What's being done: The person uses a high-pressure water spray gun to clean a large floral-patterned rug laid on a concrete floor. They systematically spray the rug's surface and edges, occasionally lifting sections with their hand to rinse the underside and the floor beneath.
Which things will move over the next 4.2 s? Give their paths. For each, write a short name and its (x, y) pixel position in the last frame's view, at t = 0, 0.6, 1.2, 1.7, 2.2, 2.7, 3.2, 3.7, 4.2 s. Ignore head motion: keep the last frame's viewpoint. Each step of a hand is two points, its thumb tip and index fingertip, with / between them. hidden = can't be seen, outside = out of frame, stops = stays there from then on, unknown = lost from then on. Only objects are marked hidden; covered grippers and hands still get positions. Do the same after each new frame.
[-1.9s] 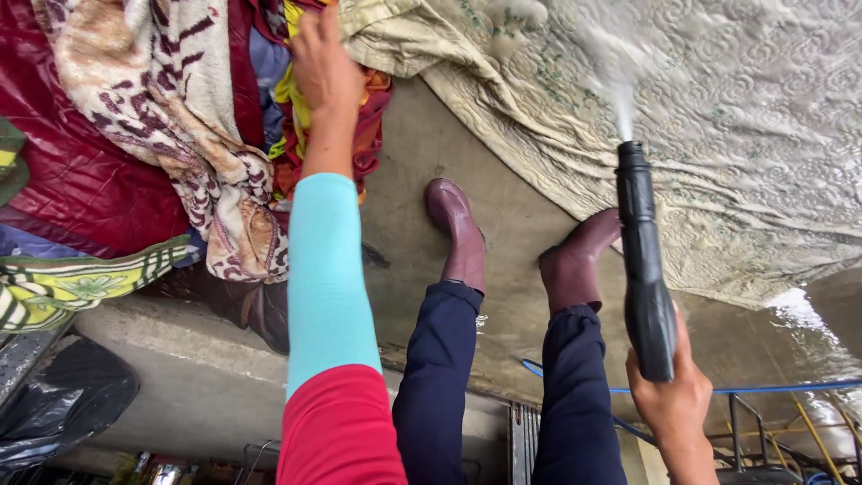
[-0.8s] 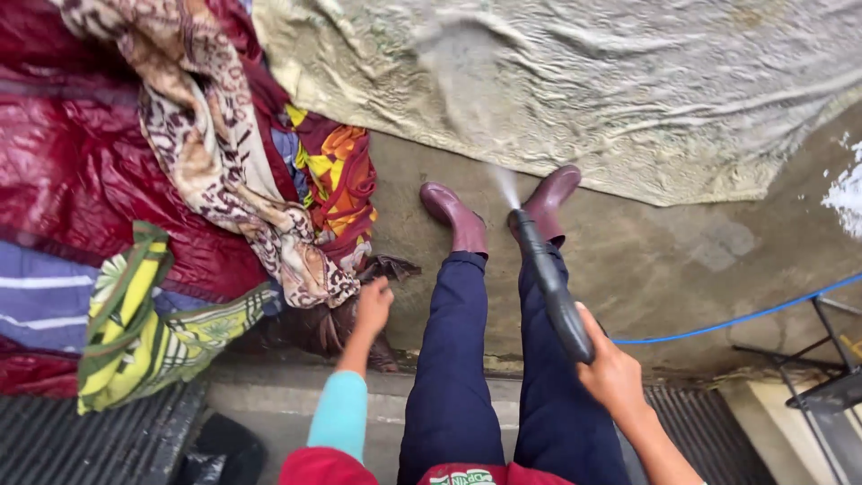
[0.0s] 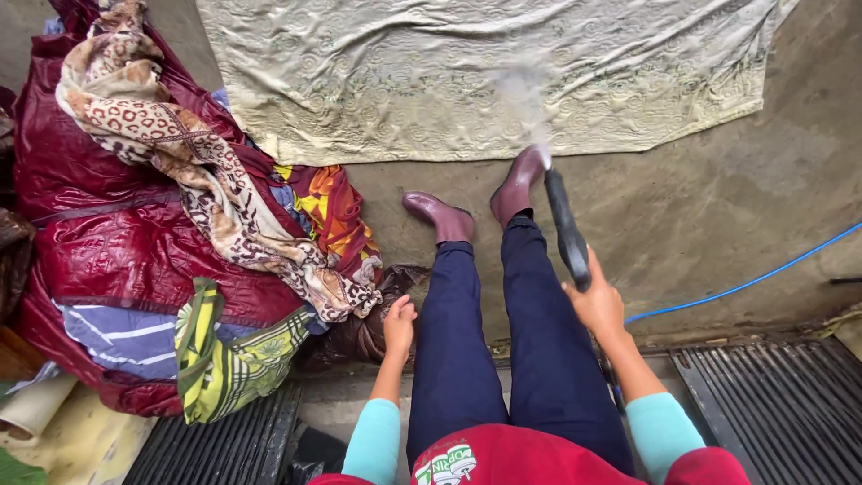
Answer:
black pressure spray gun: (568, 236) (564, 264) (582, 257) (640, 139) (621, 230) (605, 98) (525, 208) (524, 164) (477, 123)
left hand: (411, 307)/(408, 295) (536, 214)/(543, 214) (549, 213)/(530, 216) (445, 287)/(439, 279) (433, 361)/(430, 355) (422, 156)/(414, 121) (434, 155)/(425, 127) (427, 155)/(408, 125) (368, 259)/(359, 249)
right hand: (565, 284)/(586, 247) (599, 315)/(596, 267) (613, 306)/(611, 262) (645, 199)/(660, 154) (638, 284)/(637, 240) (604, 170)/(625, 119) (535, 261)/(540, 220) (533, 222)/(542, 177) (500, 180)/(499, 133)

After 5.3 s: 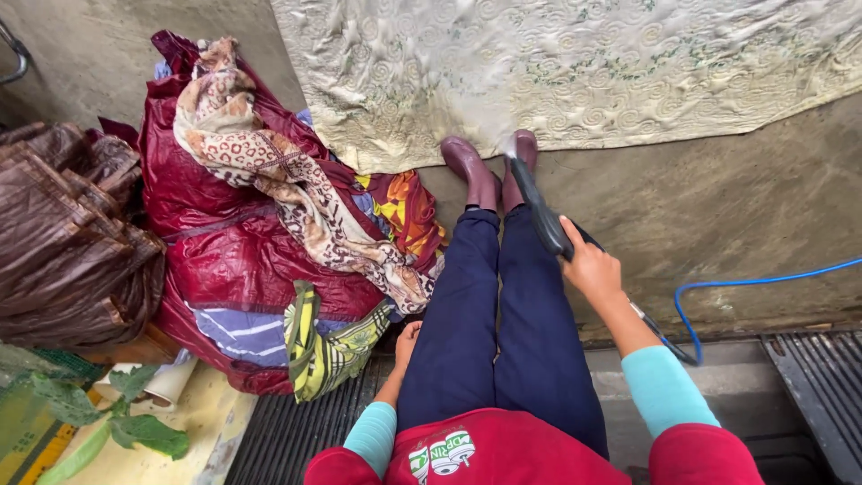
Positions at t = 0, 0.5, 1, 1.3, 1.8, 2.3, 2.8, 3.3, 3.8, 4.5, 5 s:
black pressure spray gun: (541, 213) (505, 216) (465, 199) (384, 211) (373, 208) (409, 221) (375, 173) (329, 154) (405, 227) (429, 162) (563, 180)
left hand: (423, 328)/(428, 322) (415, 320)/(418, 311) (389, 331)/(394, 328) (383, 334)/(386, 329) (386, 341)/(390, 335) (376, 337)/(379, 332) (375, 335)/(378, 331) (368, 334)/(373, 327) (332, 316)/(335, 310) (339, 317)/(343, 312) (364, 307)/(367, 304)
right hand: (564, 259)/(564, 216) (549, 245)/(526, 209) (504, 224)/(483, 194) (429, 225)/(398, 203) (407, 239)/(389, 203) (419, 260)/(427, 223) (393, 226)/(398, 183) (349, 195)/(348, 159) (420, 270)/(424, 233) (451, 221)/(454, 175) (569, 235)/(583, 193)

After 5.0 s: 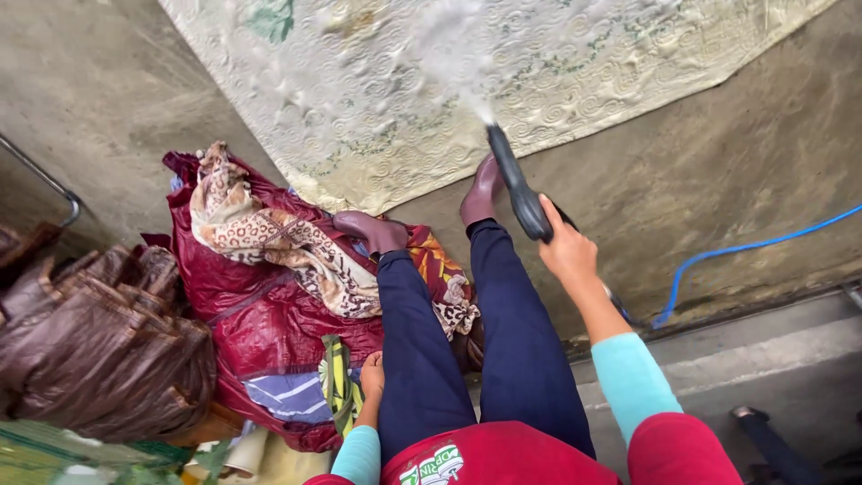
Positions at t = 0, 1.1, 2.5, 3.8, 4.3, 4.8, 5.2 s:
black pressure spray gun: (520, 190) (700, 154) outside outside outside outside outside
left hand: (382, 351)/(386, 348) (432, 219)/(429, 214) (703, 154)/(685, 158) (704, 89)/(691, 95) (700, 141)/(691, 142) (734, 152)/(720, 151) outside
right hand: (543, 240)/(543, 197) (713, 220)/(723, 173) outside outside outside outside outside

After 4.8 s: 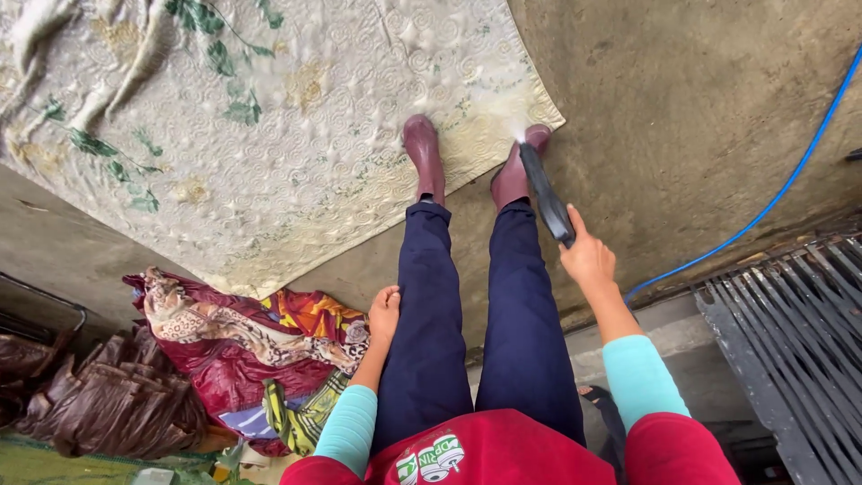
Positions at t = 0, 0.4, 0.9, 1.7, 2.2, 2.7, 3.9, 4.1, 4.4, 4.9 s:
black pressure spray gun: (547, 199) (537, 219) (566, 232) (576, 236) (579, 244) (581, 250) (590, 221) (576, 192) (548, 129) (523, 160)
left hand: (395, 291)/(397, 285) (518, 193)/(520, 201) (543, 181)/(558, 184) (561, 183)/(568, 191) (562, 194)/(567, 206) (556, 202)/(569, 206) (461, 294)/(444, 280) (464, 291)/(440, 278) (449, 287)/(432, 275) (417, 278)/(404, 261)
right hand: (562, 246)/(570, 208) (558, 271)/(563, 246) (583, 287)/(587, 270) (594, 288)/(598, 270) (600, 294)/(602, 281) (602, 302)/(604, 288) (609, 274)/(614, 266) (595, 246)/(600, 236) (571, 188)/(576, 178) (526, 209)/(551, 194)

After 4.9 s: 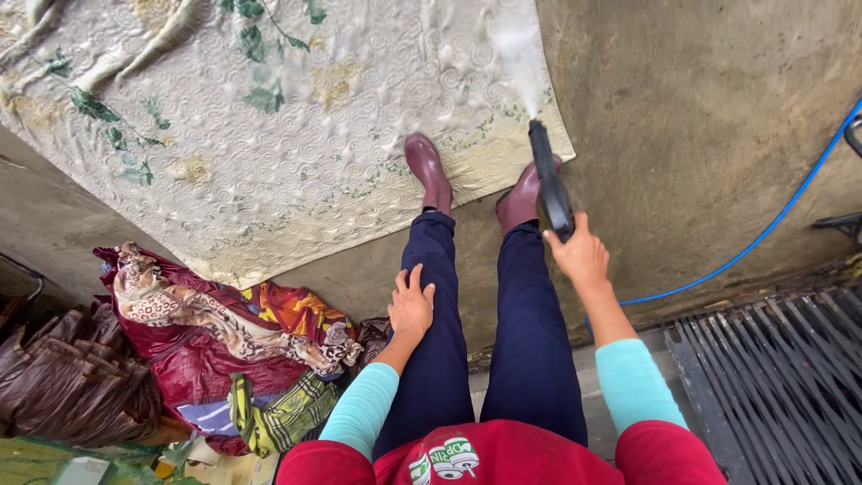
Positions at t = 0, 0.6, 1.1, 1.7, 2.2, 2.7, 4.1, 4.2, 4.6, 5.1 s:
black pressure spray gun: (551, 186) (538, 39) (525, 52) (522, 191) (510, 152) (519, 70) (483, 193) (464, 157) (459, 174) (352, 95)
left hand: (430, 286)/(418, 268) (410, 277)/(404, 261) (405, 277)/(399, 260) (398, 274)/(395, 258) (392, 271)/(389, 252) (392, 258)/(388, 240) (353, 238)/(340, 224) (332, 248)/(323, 235) (313, 293)/(305, 285) (310, 311)/(306, 302)
right hand: (548, 233)/(572, 222) (524, 105)/(558, 80) (530, 117)/(547, 98) (525, 242)/(543, 223) (512, 217)/(534, 197) (525, 139)/(543, 118) (511, 243)/(515, 218) (494, 213)/(499, 186) (473, 233)/(488, 212) (375, 160)/(389, 134)

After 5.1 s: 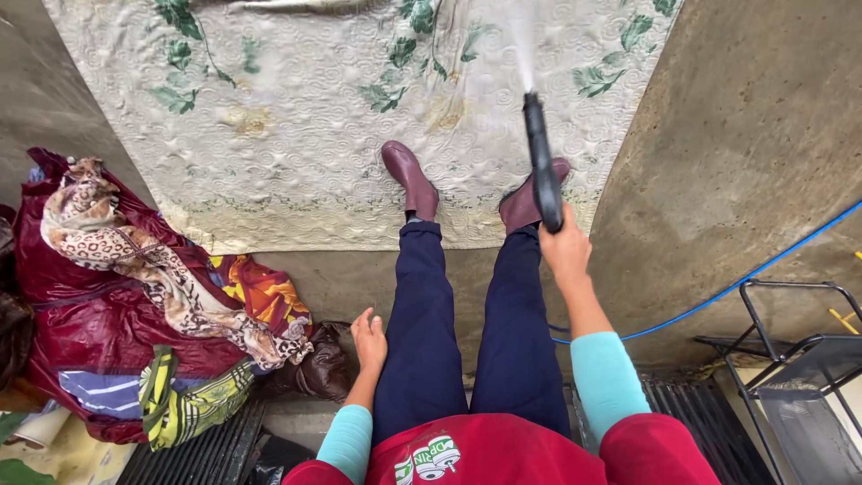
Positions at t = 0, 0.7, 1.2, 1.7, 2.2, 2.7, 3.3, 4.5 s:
black pressure spray gun: (543, 167) (499, 207) (505, 240) (458, 165) (437, 233) (406, 157) (355, 100) (328, 184)
left hand: (377, 317)/(370, 306) (379, 317)/(374, 306) (379, 318)/(374, 307) (359, 311)/(362, 303) (344, 289)/(350, 282) (335, 285)/(342, 278) (328, 287)/(336, 281) (243, 300)/(243, 292)
right hand: (543, 224)/(558, 208) (510, 257)/(518, 240) (517, 290)/(527, 275) (462, 222)/(479, 204) (455, 281)/(464, 264) (421, 219)/(434, 199) (385, 163)/(391, 138) (355, 230)/(360, 210)

